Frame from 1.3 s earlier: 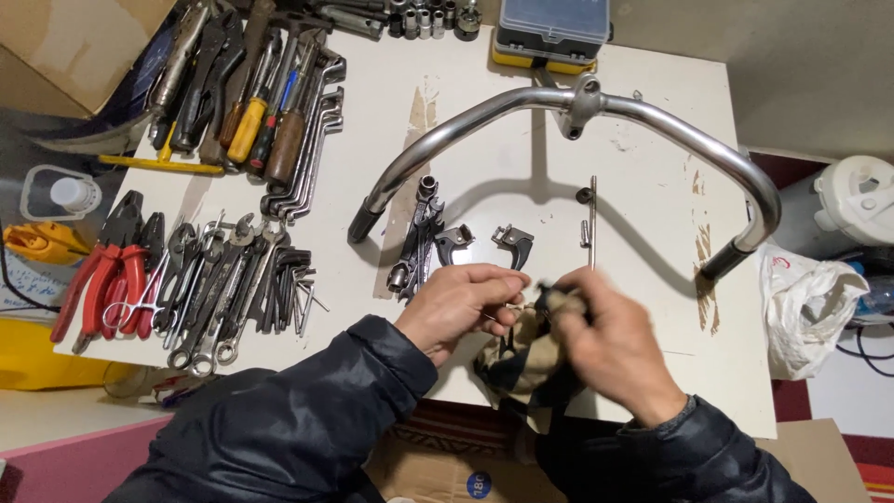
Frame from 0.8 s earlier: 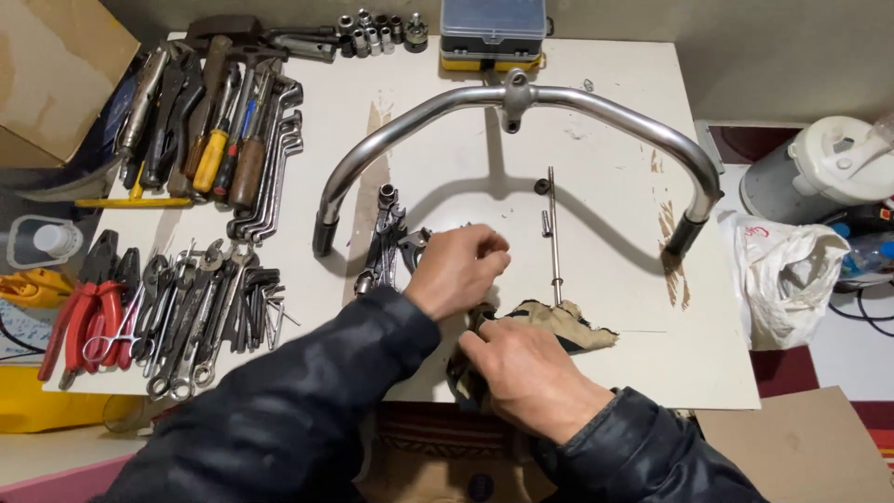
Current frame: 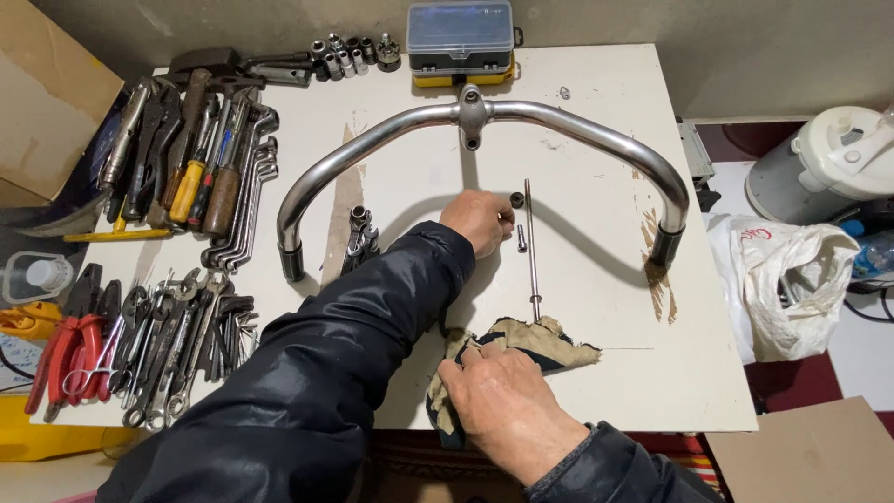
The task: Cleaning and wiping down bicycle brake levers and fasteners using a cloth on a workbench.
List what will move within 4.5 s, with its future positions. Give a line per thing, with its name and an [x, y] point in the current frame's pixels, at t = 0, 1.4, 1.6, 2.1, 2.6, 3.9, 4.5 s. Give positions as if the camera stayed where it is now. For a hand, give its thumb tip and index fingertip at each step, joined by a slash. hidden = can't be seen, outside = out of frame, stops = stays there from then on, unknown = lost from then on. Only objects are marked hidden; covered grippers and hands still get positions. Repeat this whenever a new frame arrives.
black and tan striped cloth: [520, 349] [525, 348] [512, 353] [472, 394] [476, 387] [452, 349] [447, 377]
left hand: [508, 225]/[511, 225] [509, 247]/[496, 231] [463, 264]/[455, 256] [383, 350]/[376, 346] [398, 324]/[381, 331] [445, 327]/[454, 318] [441, 337]/[458, 326]
right hand: [482, 394]/[463, 385] [487, 389]/[477, 385] [494, 393]/[461, 356] [491, 350]/[503, 306] [513, 393]/[492, 367] [485, 327]/[484, 310] [454, 330]/[465, 303]

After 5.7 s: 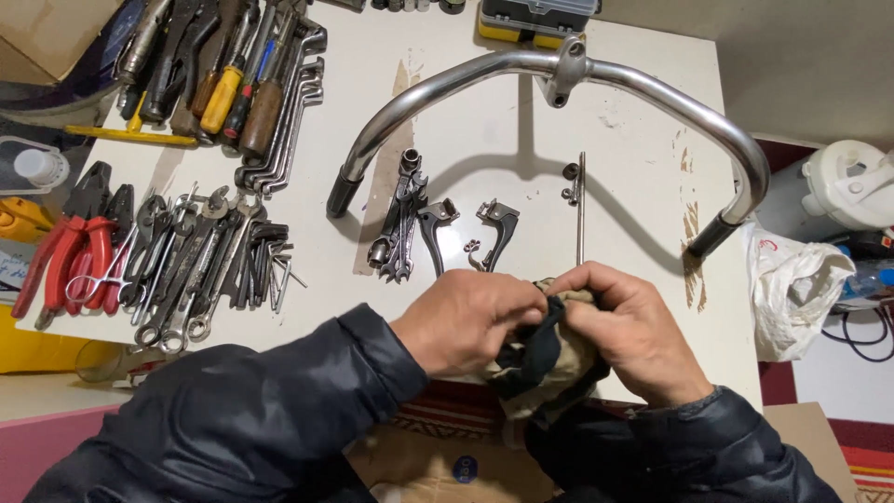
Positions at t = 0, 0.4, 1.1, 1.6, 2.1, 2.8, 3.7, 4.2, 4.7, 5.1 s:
black and tan striped cloth: [548, 356] [535, 352] [543, 332] [550, 339] [544, 342] [544, 345] [529, 340] [531, 347] [537, 365] [536, 372]
curved metal clamp band: hidden [533, 310] [541, 298] [547, 289] [542, 288] [542, 293] [539, 293] [537, 296] [550, 304] [549, 320]
left hand: [544, 305]/[531, 320] [532, 303]/[538, 315] [524, 277]/[534, 276] [547, 301]/[544, 298] [539, 295]/[548, 268] [534, 298]/[551, 274] [529, 283]/[523, 308] [526, 290]/[521, 312] [536, 314]/[530, 331] [538, 327]/[526, 335]
right hand: [561, 306]/[544, 293] [562, 319]/[559, 312] [570, 289]/[565, 271] [564, 292]/[562, 266] [558, 292]/[553, 279] [559, 294]/[560, 283] [554, 308]/[553, 296] [555, 301]/[558, 296] [566, 305]/[570, 298] [559, 322]/[563, 320]

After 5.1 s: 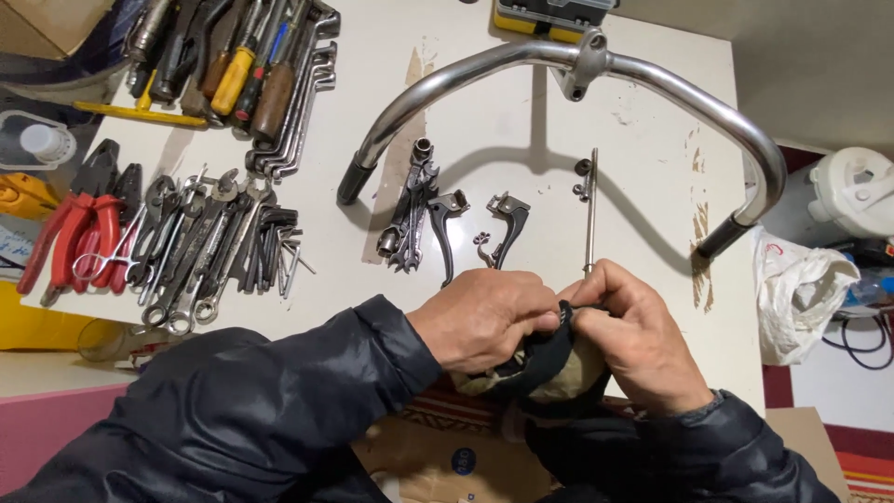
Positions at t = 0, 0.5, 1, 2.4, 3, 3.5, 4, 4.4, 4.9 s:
black and tan striped cloth: [548, 366] [535, 367] [534, 348] [538, 358] [568, 320] [533, 343] [538, 342] [573, 303] [586, 302]
curved metal clamp band: [563, 314] [554, 305] [561, 292] [560, 305] [559, 296] [558, 295] [556, 294] [553, 287] [523, 301]
left hand: [552, 321]/[539, 329] [547, 299]/[539, 329] [552, 287]/[557, 299] [548, 300]/[549, 293] [541, 292]/[548, 276] [537, 283]/[542, 269] [543, 291]/[548, 284] [537, 293]/[557, 256] [512, 296]/[520, 297]
right hand: [572, 318]/[576, 316] [568, 316]/[573, 314] [578, 301]/[578, 290] [575, 308]/[582, 287] [653, 253]/[650, 240] [554, 307]/[550, 261] [584, 277]/[587, 282] [648, 266]/[644, 252] [684, 251]/[686, 241]

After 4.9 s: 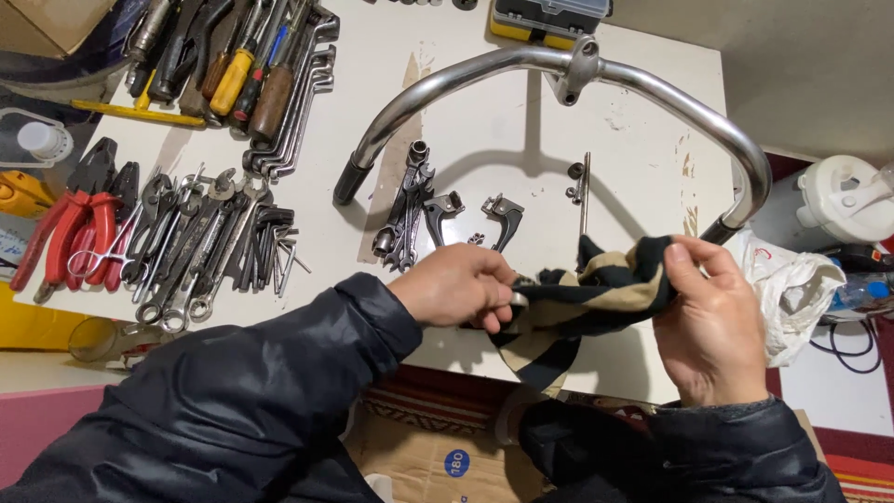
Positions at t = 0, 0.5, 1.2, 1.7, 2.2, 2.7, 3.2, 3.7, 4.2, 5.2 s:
black and tan striped cloth: [580, 300] [562, 325] [560, 341] [554, 356] [553, 359] [556, 358] [553, 350] [559, 325] [564, 306] [568, 343]
curved metal clamp band: [518, 299] [523, 294] [551, 299] [552, 302] [552, 305] [553, 308] [553, 300] [532, 275] [518, 265] [560, 302]
left hand: [507, 294]/[515, 295] [508, 285]/[515, 281] [540, 296]/[539, 289] [515, 310]/[527, 312] [531, 315]/[542, 313] [541, 302]/[550, 295] [537, 291]/[548, 285] [548, 291]/[530, 283] [537, 278]/[516, 277] [550, 306]/[562, 307]
right hand: [674, 251]/[676, 241] [597, 305]/[600, 319] [573, 288]/[585, 290] [542, 325]/[566, 330] [554, 326]/[579, 324] [576, 314]/[605, 313] [583, 308]/[593, 280] [560, 297]/[572, 268] [603, 274]/[621, 256] [577, 298]/[577, 297]

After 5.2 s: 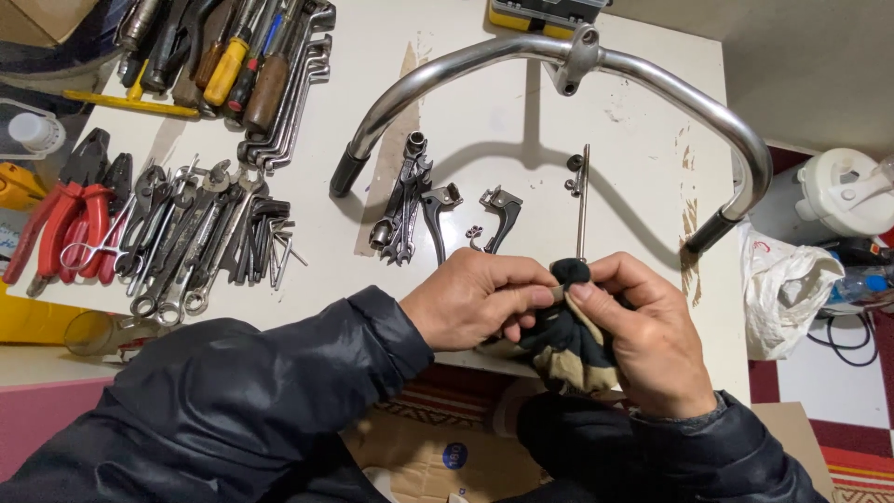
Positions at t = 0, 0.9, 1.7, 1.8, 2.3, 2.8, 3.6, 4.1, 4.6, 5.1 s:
black and tan striped cloth: [566, 335] [566, 303] [555, 309] [560, 314] [561, 315] [554, 315] [554, 329] [562, 337] [562, 351] [554, 326]
curved metal clamp band: [557, 293] [564, 292] [560, 296] [559, 297] [550, 273] [545, 272] [546, 281] [544, 289] [550, 295] [547, 276]
left hand: [547, 298]/[560, 299] [527, 309]/[536, 315] [528, 304]/[540, 306] [530, 315]/[544, 304] [542, 272]/[548, 291] [540, 269]/[533, 286] [541, 275]/[537, 285] [540, 277]/[535, 289] [542, 291]/[548, 296] [540, 270]/[541, 278]
right hand: [575, 290]/[574, 288] [581, 261]/[585, 261] [568, 268]/[576, 283] [569, 264]/[577, 272] [576, 274]/[577, 262] [565, 278]/[567, 265] [565, 287]/[569, 275] [571, 301]/[572, 280] [571, 309]/[568, 273] [570, 290]/[574, 277]

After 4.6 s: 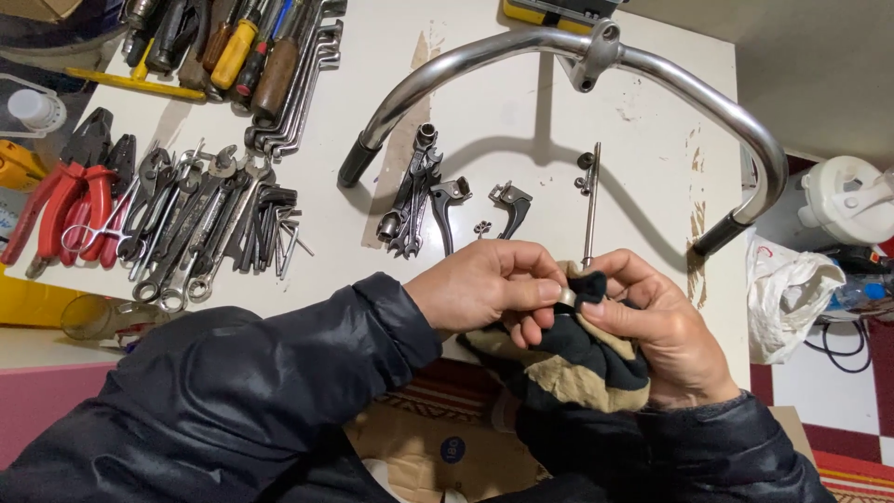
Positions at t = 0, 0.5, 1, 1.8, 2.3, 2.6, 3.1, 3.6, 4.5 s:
black and tan striped cloth: [576, 352] [569, 327] [569, 335] [568, 333] [567, 333] [565, 324] [562, 321] [559, 273] [551, 310]
curved metal clamp band: [566, 296] [564, 277] [565, 281] [566, 284] [568, 281] [561, 266] [544, 268] hidden hidden
left hand: [559, 292]/[563, 297] [556, 270]/[557, 278] [557, 278]/[559, 282] [557, 276]/[562, 281] [556, 270]/[563, 274] [558, 272]/[551, 256] [543, 249]/[549, 260] [547, 287]/[570, 270] [543, 309]/[554, 287]
right hand: [587, 311]/[584, 274] [588, 292]/[591, 279] [589, 294]/[592, 282] [587, 286]/[598, 278] [593, 277]/[604, 271] [584, 281]/[603, 268] [578, 283]/[586, 265] [570, 278]/[565, 260] [559, 286]/[563, 275]

